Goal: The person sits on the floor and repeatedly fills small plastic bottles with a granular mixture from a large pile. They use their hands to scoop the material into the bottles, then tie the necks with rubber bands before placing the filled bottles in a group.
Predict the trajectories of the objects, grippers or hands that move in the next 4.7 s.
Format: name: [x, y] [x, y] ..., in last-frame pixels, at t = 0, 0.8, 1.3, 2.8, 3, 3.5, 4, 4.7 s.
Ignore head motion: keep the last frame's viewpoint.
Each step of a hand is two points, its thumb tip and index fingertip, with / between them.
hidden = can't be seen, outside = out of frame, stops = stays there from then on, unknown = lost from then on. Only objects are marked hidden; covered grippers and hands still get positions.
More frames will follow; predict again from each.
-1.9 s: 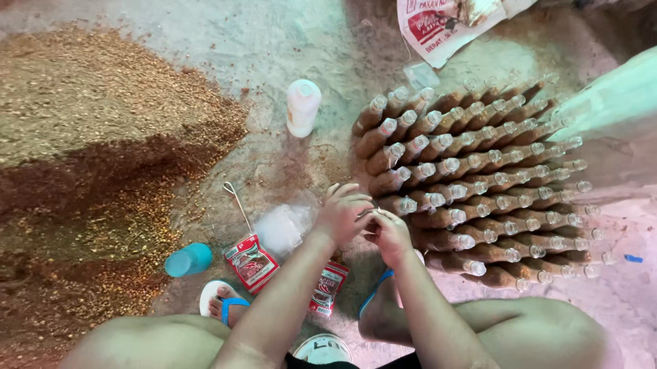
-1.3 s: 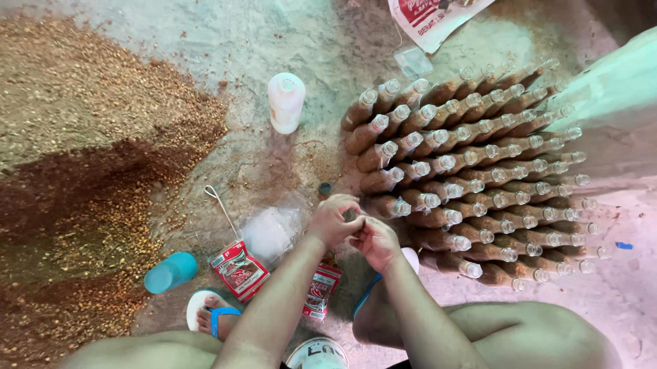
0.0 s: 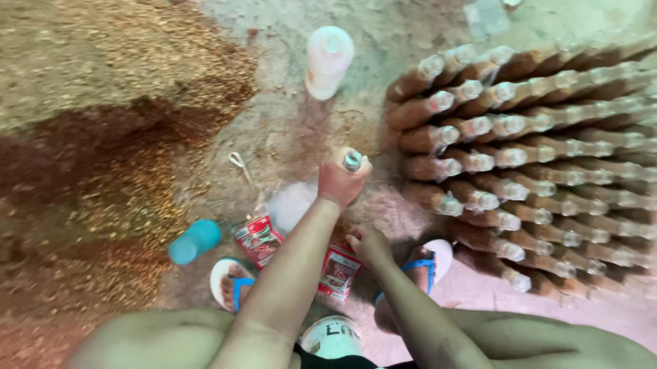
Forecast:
clear bottle filled with brown mixture: [347, 179] [324, 215] [318, 246] [311, 340] [313, 335] [313, 335] [307, 311] [337, 319]
small clear plastic sheet: [353, 160] [329, 198] [324, 229] [317, 308] [317, 295] [314, 294] [290, 266] [322, 277]
yellow rubber band: [352, 236] [354, 213] [357, 226] [323, 304] [334, 296] [357, 288] [352, 311] [363, 312]
left hand: [366, 160]/[359, 165] [344, 202]/[334, 204] [344, 243]/[327, 234] [348, 341]/[336, 271] [355, 326]/[348, 274] [344, 312]/[327, 311] [328, 285]/[318, 281] [356, 294]/[347, 289]
right hand: [345, 239]/[348, 235] [350, 218]/[346, 208] [375, 228]/[363, 212] [318, 332]/[305, 296] [346, 301]/[338, 291] [384, 286]/[393, 287] outside/[449, 361] [385, 332]/[398, 302]

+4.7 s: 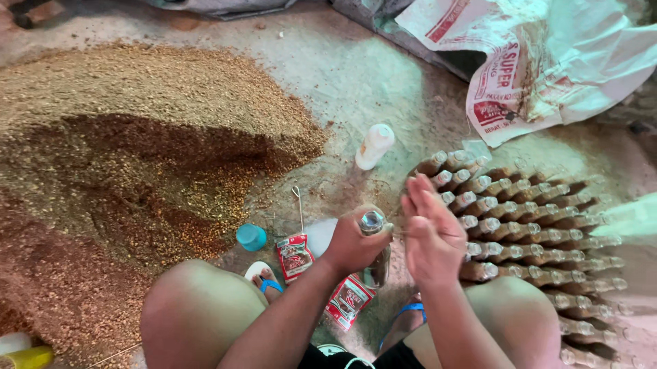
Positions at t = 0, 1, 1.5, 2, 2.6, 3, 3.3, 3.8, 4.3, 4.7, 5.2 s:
clear bottle filled with brown mixture: [374, 250] [375, 242] [370, 245] [362, 253] [364, 245] [370, 243] [376, 242] [376, 250] [375, 241] [387, 245] [392, 249]
small clear plastic sheet: [372, 219] [383, 227] [382, 229] [374, 221] [366, 210] [375, 213] [383, 215] [378, 208] [387, 220] [397, 229] [406, 228]
yellow rubber band: [396, 228] [389, 209] [380, 233] [385, 230] [399, 225] [394, 217] [397, 218] [393, 225] [388, 224] [397, 233] [405, 234]
left hand: [390, 231]/[384, 231] [384, 243]/[385, 205] [390, 247]/[384, 194] [389, 238]/[393, 223] [385, 229]/[381, 220] [389, 229]/[384, 226] [400, 230]/[393, 225] [399, 231]/[388, 209] [398, 239]/[394, 193] [400, 239]/[402, 192] [420, 249]/[415, 188]
right hand: [411, 220]/[421, 196] [375, 245]/[379, 216] [374, 244]/[368, 228] [396, 241]/[397, 240] [444, 229]/[439, 239] [420, 228]/[427, 228] [407, 221]/[414, 202] [378, 253]/[392, 211] [377, 231]/[388, 211] [389, 239]/[390, 229] [393, 241]/[397, 220]

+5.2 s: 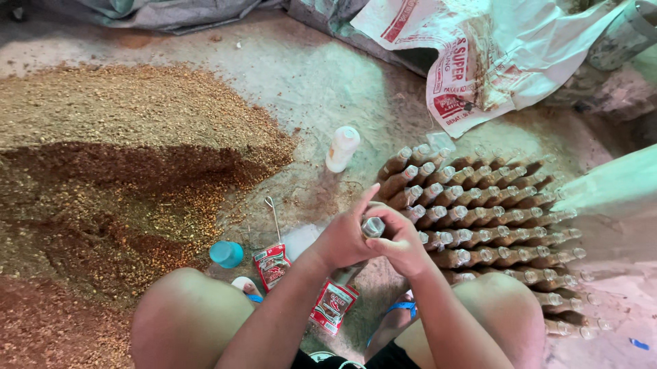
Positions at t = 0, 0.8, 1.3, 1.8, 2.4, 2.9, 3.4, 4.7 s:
clear bottle filled with brown mixture: [362, 248] [350, 230] [360, 223] [358, 229] [413, 202] [500, 150] [459, 160] hidden
small clear plastic sheet: [374, 225] [349, 211] [364, 201] [354, 212] [426, 179] [515, 141] [465, 153] hidden
yellow rubber band: [373, 232] [349, 217] [362, 209] [354, 218] hidden hidden hidden hidden
left hand: [388, 244]/[378, 185] [372, 225]/[367, 217] [383, 216]/[374, 181] [377, 220]/[374, 217] [431, 224]/[420, 190] [501, 169]/[502, 143] [458, 157]/[462, 152] [510, 141]/[504, 103]
right hand: [362, 240]/[364, 218] [326, 254]/[341, 227] [334, 253]/[350, 235] [334, 249]/[365, 213] [389, 234]/[414, 196] [502, 147]/[511, 144] [463, 156]/[466, 148] [529, 107]/[541, 102]

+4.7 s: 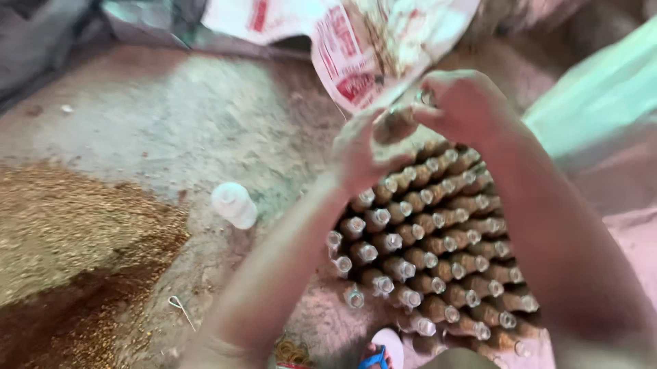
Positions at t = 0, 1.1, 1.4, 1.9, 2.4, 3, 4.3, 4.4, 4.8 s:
clear bottle filled with brown mixture: [400, 121] outside outside outside outside outside outside outside outside
left hand: [405, 162]/[382, 109] outside outside outside outside outside outside outside outside
right hand: [413, 108]/[428, 93] outside [159, 329]/[153, 318] [97, 367]/[84, 358] outside outside outside outside outside

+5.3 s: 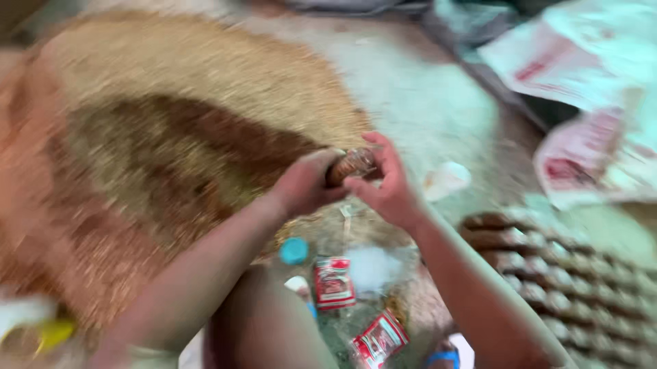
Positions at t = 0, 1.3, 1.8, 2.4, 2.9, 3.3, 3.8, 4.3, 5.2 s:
clear bottle filled with brown mixture: [349, 168] [448, 262] [447, 261] [451, 262] [456, 264] [466, 271] [484, 266] [446, 282] [442, 287]
left hand: [351, 191]/[347, 161] [423, 251]/[417, 245] [428, 246]/[422, 242] [425, 252]/[420, 246] [442, 264]/[438, 251] [496, 303]/[489, 273] [486, 301]/[477, 262] [415, 258]/[406, 244] [374, 253]/[372, 251]
right hand: [346, 184]/[367, 135] [451, 259]/[461, 255] [449, 255]/[457, 251] [456, 256]/[467, 254] [461, 260]/[469, 258] [523, 280]/[528, 245] [494, 271]/[502, 255] [453, 280]/[460, 273] [368, 280]/[373, 282]

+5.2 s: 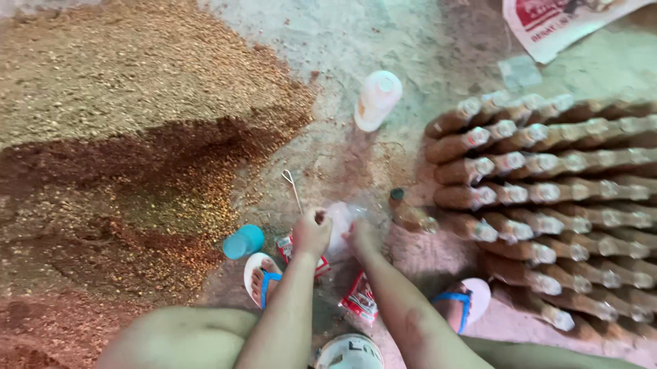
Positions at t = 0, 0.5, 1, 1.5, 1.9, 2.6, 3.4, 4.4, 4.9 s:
clear bottle filled with brown mixture: [413, 218] [413, 218] [413, 218] [426, 227] [416, 229] [410, 224] [362, 203] [363, 223] [369, 231]
small clear plastic sheet: [339, 220] [349, 219] [422, 215] [442, 221] [425, 225] [420, 217] [367, 188] [369, 221] [379, 235]
yellow rubber band: hidden hidden hidden hidden hidden hidden [378, 249] [393, 230] [416, 235]
left hand: [326, 215]/[326, 211] [341, 234]/[334, 199] [407, 214]/[410, 195] [448, 230]/[444, 225] [442, 231]/[437, 226] [447, 214]/[429, 218] [381, 192]/[373, 195] [390, 233]/[375, 232] [394, 252]/[381, 244]
right hand: [342, 236]/[350, 234] [355, 232]/[354, 232] [442, 227]/[436, 231] [442, 229]/[436, 228] [429, 232]/[425, 232] [447, 233]/[440, 224] [373, 249]/[377, 247] [397, 238]/[398, 221] [458, 203]/[414, 230]

